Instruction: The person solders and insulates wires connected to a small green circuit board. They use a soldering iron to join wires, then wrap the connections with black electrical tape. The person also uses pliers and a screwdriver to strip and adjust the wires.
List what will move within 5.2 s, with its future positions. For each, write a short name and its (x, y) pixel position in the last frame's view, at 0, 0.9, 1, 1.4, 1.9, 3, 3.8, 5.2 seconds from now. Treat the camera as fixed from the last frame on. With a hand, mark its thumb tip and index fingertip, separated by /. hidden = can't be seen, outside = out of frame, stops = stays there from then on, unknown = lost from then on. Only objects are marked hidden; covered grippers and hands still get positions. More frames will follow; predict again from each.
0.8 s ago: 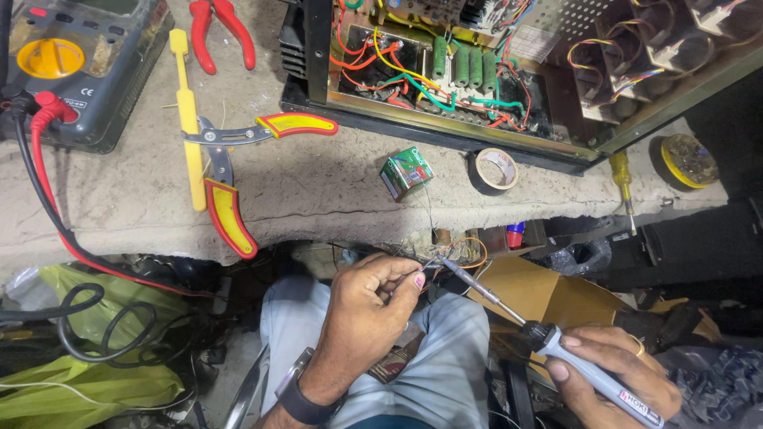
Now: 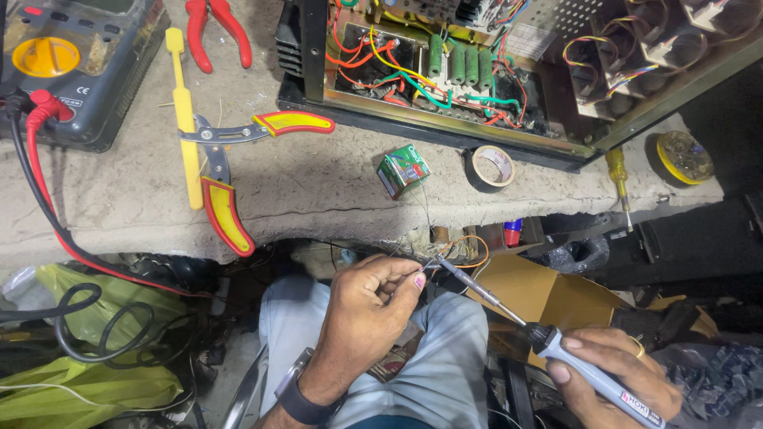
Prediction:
soldering iron with grey handle: (544, 338) (542, 336) (543, 336) (650, 345) (712, 292) (628, 233) stops
roll of black electrical tape: (490, 168) (490, 168) (490, 168) (490, 168) (490, 168) (490, 168) (490, 168) (413, 293)
thin orange and black wires: (460, 253) (461, 251) (460, 253) (462, 256) (440, 284) (415, 279) (392, 319) (398, 361)
left hand: (419, 280)/(421, 272) (421, 278)/(422, 271) (422, 278)/(423, 272) (421, 283)/(418, 274) (398, 289)/(398, 283) (380, 309)/(380, 296) (374, 311)/(381, 312) (369, 341)/(381, 356)
right hand: (555, 361)/(570, 341) (553, 359)/(570, 338) (554, 360)/(570, 338) (686, 376)/(677, 359) (746, 307)/(742, 305) (563, 216)/(556, 228) (407, 352)/(402, 332) (416, 343)/(413, 312)

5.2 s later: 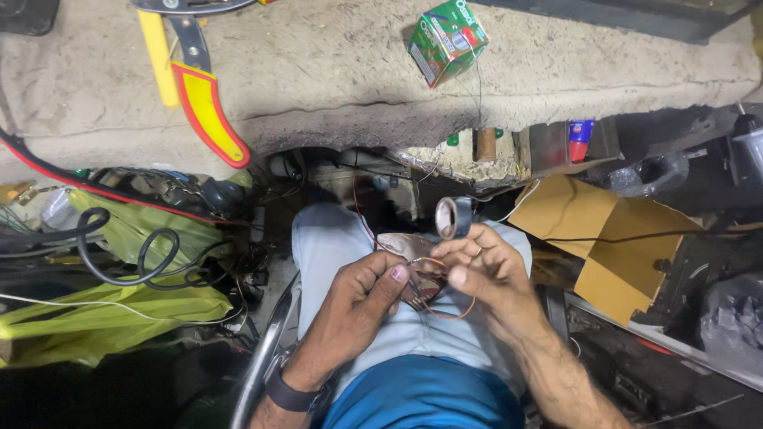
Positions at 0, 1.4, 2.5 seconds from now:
roll of black electrical tape: (453, 217) (426, 283) (435, 283)
thin orange and black wires: (435, 292) (454, 276) (460, 281)
left hand: (402, 270)/(416, 286) (399, 274)/(404, 269) (429, 286)/(427, 265)
right hand: (456, 272)/(454, 238) (445, 299)/(430, 294) (444, 302)/(439, 294)

